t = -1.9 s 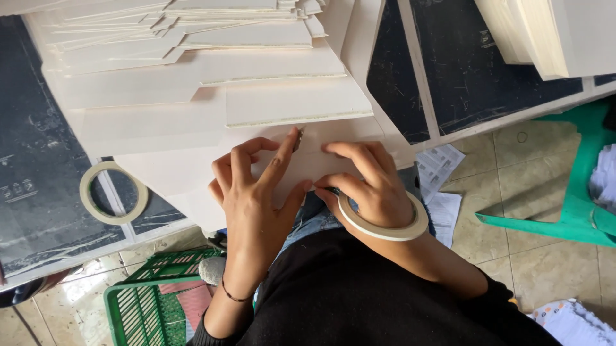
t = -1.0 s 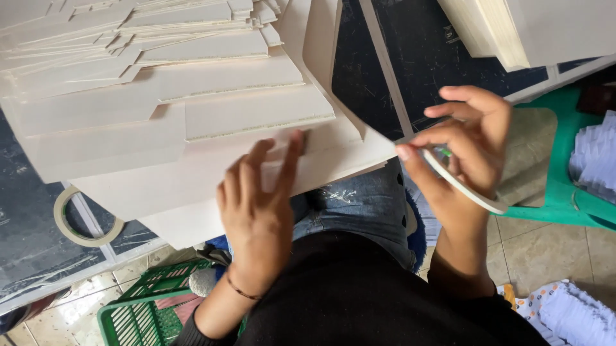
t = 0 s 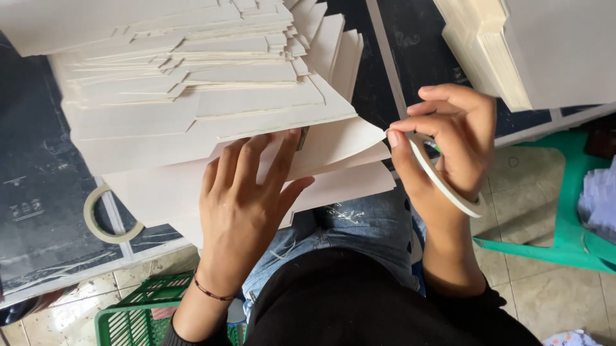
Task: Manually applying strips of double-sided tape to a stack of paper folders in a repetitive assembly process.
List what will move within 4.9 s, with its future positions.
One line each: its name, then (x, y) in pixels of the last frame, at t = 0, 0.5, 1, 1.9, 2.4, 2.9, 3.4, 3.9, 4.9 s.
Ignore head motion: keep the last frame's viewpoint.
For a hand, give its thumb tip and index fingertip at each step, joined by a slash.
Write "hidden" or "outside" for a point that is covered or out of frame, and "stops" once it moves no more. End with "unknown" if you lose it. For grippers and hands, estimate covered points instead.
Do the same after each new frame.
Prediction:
thin white double-sided tape roll: (446, 177) (436, 164) (411, 170) (320, 192) (371, 186) (403, 184) (414, 196) (416, 194) (418, 218)
small metal cutter blade: (302, 138) (231, 85) (327, 135) (235, 128) (231, 129) (266, 169) (274, 164) hidden hidden
white paper folder: (226, 168) (205, 144) (213, 156) (193, 111) stops
white paper folder: hidden hidden (228, 183) (228, 183) (228, 183) (223, 170) (215, 147) (219, 146) (225, 140)
left hand: (310, 173)/(292, 131) (210, 92)/(213, 79) (308, 159)/(323, 130) (244, 166)/(229, 122) (248, 169)/(225, 124) (237, 180)/(262, 161) (243, 182)/(269, 153) (250, 181)/(244, 155) (256, 168)/(240, 179)
right hand: (397, 125)/(397, 127) (383, 111)/(382, 109) (361, 135)/(362, 136) (265, 170)/(263, 170) (317, 156)/(327, 156) (354, 156)/(361, 159) (367, 157)/(366, 158) (368, 160)/(374, 166) (366, 191)/(367, 194)

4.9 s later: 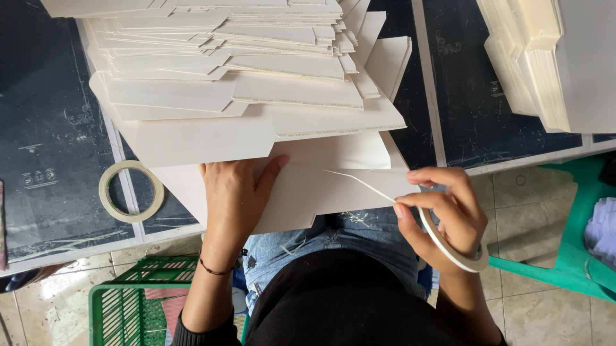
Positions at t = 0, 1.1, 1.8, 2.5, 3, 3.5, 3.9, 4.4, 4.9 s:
thin white double-sided tape roll: (452, 235) (436, 200) (440, 208) (437, 193) (431, 196) (428, 196) (441, 200) (459, 214) (448, 241)
small metal cutter blade: hidden hidden hidden hidden hidden hidden (356, 160) (381, 166) (380, 168)
white paper folder: (284, 187) (284, 187) (284, 187) (284, 187) (284, 187) (284, 187) (284, 187) (279, 170) (271, 172)
left hand: (281, 163)/(263, 173) (279, 166)/(258, 175) (281, 163)/(258, 176) (279, 166)/(256, 179) (279, 167)/(258, 178) (280, 167)/(263, 161) (331, 179)/(352, 154) (347, 188)/(375, 164) (344, 185)/(373, 160)
right hand: (398, 201)/(399, 204) (387, 159)/(393, 174) (380, 197)/(394, 192) (380, 161)/(399, 169) (378, 161)/(392, 170) (379, 164)/(390, 170) (385, 163)/(406, 170) (406, 161)/(418, 147) (404, 192)/(409, 193)

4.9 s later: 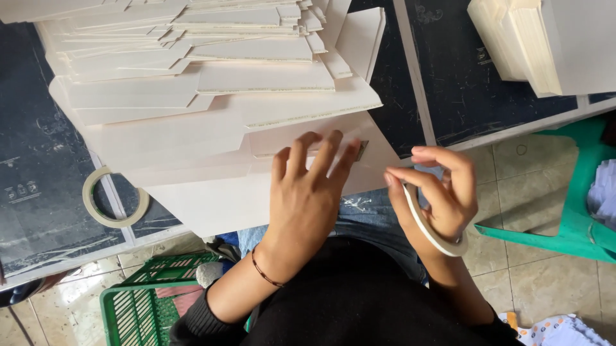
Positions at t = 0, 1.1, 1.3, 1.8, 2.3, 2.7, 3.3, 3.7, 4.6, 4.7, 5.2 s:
thin white double-sided tape roll: (434, 219) (439, 190) (432, 202) (437, 224) (378, 224) (430, 224) (473, 206) (477, 199) (455, 193) (453, 191) (443, 217)
small metal cutter blade: (361, 150) (364, 144) (368, 138) (299, 137) (282, 146) (284, 148) (330, 154) (320, 154) (284, 109) (299, 114) (380, 148)
white paper folder: (229, 125) (229, 125) (229, 125) (229, 125) (229, 125) (229, 125) (229, 125) (229, 125) (206, 92) stops
white paper folder: (245, 163) (249, 160) (249, 160) (238, 152) hidden hidden hidden hidden hidden hidden hidden
white paper folder: (245, 200) (245, 200) (245, 200) (245, 200) (245, 200) (245, 200) (285, 164) (297, 161) (260, 143) (260, 142) (241, 151)
left hand: (326, 170)/(352, 142) (351, 163)/(355, 135) (359, 166)/(364, 132) (295, 174)/(294, 132) (289, 188)/(278, 139) (299, 194)/(279, 141) (330, 187)/(326, 146) (315, 185)/(319, 146) (236, 155)/(277, 102) (255, 144)/(295, 104) (349, 165)/(376, 136)
right hand: (387, 172)/(391, 173) (382, 147)/(390, 151) (377, 159)/(386, 162) (379, 186)/(381, 184) (316, 194)/(327, 196) (370, 185)/(375, 181) (416, 166)/(432, 171) (417, 158)/(433, 165) (399, 149)/(401, 154) (400, 149)/(400, 152) (400, 172)/(399, 173)

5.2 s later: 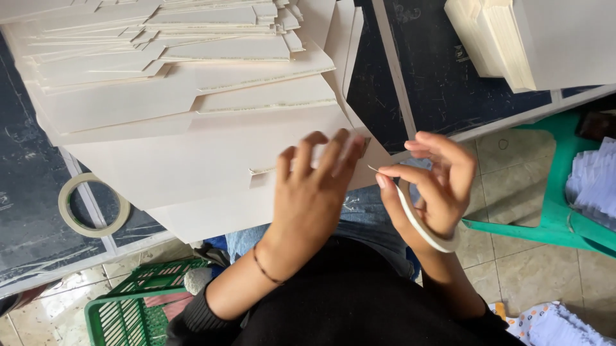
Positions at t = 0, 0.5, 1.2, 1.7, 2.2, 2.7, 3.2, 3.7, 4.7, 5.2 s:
thin white double-sided tape roll: (427, 213) (362, 218) (457, 192) (464, 197) (431, 187) (424, 213) (428, 199) (429, 199) (375, 224) (366, 228)
small metal cutter blade: (364, 147) (272, 150) (304, 140) (288, 150) (330, 155) (355, 150) (354, 155) (362, 155) (277, 149) (269, 146)
white paper folder: (217, 154) (187, 104) stops
white paper folder: (231, 210) (231, 210) (231, 210) (230, 166) (212, 140) (208, 135) stops
left hand: (334, 164)/(359, 135) (278, 188)/(269, 144) (313, 184)/(303, 131) (237, 183)/(280, 143) (302, 182)/(326, 147) (323, 167)/(351, 140) (339, 169)/(348, 144) (337, 173)/(353, 145) (279, 185)/(273, 142) (285, 192)/(263, 138)
right hand: (384, 170)/(382, 171) (301, 191)/(304, 193) (397, 156)/(412, 162) (395, 160)/(417, 165) (382, 149)/(384, 154) (383, 166)/(377, 167) (383, 151)/(381, 155) (381, 151)/(380, 155) (314, 204)/(313, 206) (305, 196)/(302, 187)

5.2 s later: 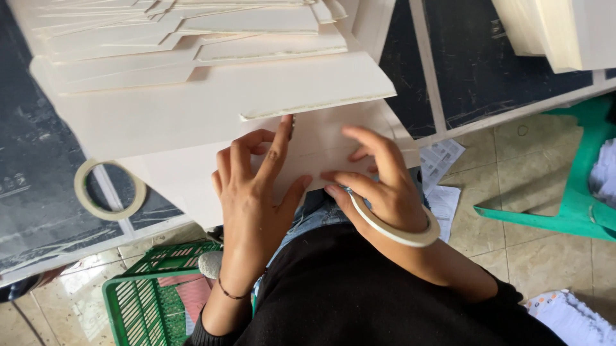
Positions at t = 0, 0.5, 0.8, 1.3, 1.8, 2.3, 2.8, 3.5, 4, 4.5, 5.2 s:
thin white double-sided tape roll: (395, 217) (490, 187) (511, 196) (465, 188) (449, 218) (384, 222) (492, 198) (481, 191) (452, 190) (410, 215) (443, 208)
small metal cutter blade: (291, 129) (323, 124) (368, 132) (354, 145) (379, 144) (298, 154) (311, 151) (311, 116) (376, 139) (307, 133) (290, 140)
white paper folder: (226, 111) (226, 111) (226, 111) (199, 84) (197, 81) (197, 81) (197, 81) (186, 70) hidden hidden hidden
white paper folder: (255, 171) (255, 171) (259, 163) (229, 144) (222, 132) (219, 127) (219, 127) (210, 111) (187, 85) (187, 85) hidden
white paper folder: hidden hidden hidden hidden (262, 188) (262, 188) (262, 188) (256, 162) (231, 136) (213, 119) (212, 115)
left hand: (307, 178)/(286, 120) (327, 175)/(322, 115) (337, 167)/(366, 123) (324, 170)/(350, 136) (339, 153)/(378, 134) (302, 185)/(298, 145) (311, 183)/(311, 144) (253, 162)/(305, 106) (347, 163)/(373, 129) (301, 166)/(305, 124) (299, 185)/(290, 132)
right hand: (329, 183)/(326, 173) (423, 146)/(440, 151) (444, 143)/(465, 152) (413, 145)/(412, 151) (402, 174)/(401, 163) (317, 191)/(324, 190) (433, 153)/(444, 160) (415, 142)/(428, 148) (405, 140)/(402, 143) (351, 185)/(353, 176) (381, 166)/(396, 168)

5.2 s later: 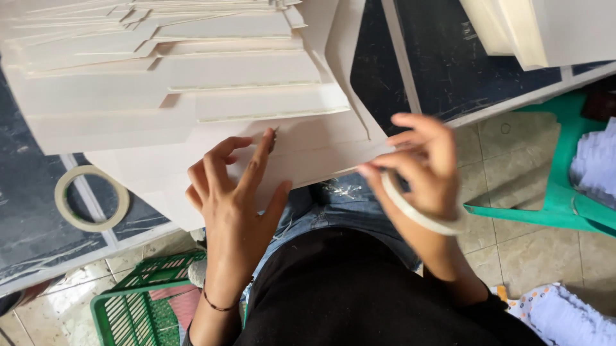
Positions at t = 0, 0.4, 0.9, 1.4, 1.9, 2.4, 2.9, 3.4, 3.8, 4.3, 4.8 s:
thin white double-sided tape roll: (424, 202) (462, 184) (454, 183) (445, 178) (417, 206) (366, 208) (468, 185) (482, 191) (442, 176) (435, 168) (432, 198)
small metal cutter blade: (272, 141) (296, 140) (299, 120) (343, 143) (334, 133) (280, 138) (285, 137) (328, 135) (287, 93) (296, 93) (371, 128)
white paper folder: (193, 117) (193, 117) (178, 105) (171, 84) (171, 84) (171, 84) (171, 84) (171, 84) hidden hidden hidden
white paper folder: (236, 168) (236, 168) (223, 153) (206, 127) (202, 118) (202, 116) (202, 116) (202, 116) (175, 82) (170, 73) (170, 73)
white paper folder: hidden hidden hidden (233, 169) (233, 169) (233, 169) (233, 169) (244, 160) (224, 138) (216, 133) (203, 113)
left hand: (284, 185)/(271, 133) (307, 179)/(295, 130) (247, 160)/(295, 109) (316, 170)/(337, 131) (291, 164)/(333, 123) (291, 179)/(277, 129) (288, 179)/(283, 129) (289, 165)/(323, 129) (243, 120)/(278, 86) (242, 132)/(290, 84) (350, 143)/(365, 116)
right hand: (363, 163)/(377, 164) (401, 149)/(411, 155) (395, 142)/(408, 149) (389, 131)/(398, 121) (363, 170)/(364, 162) (299, 182)/(308, 181) (406, 150)/(418, 154) (421, 147)/(437, 159) (389, 134)/(388, 138) (384, 127)/(383, 132) (387, 154)/(386, 150)

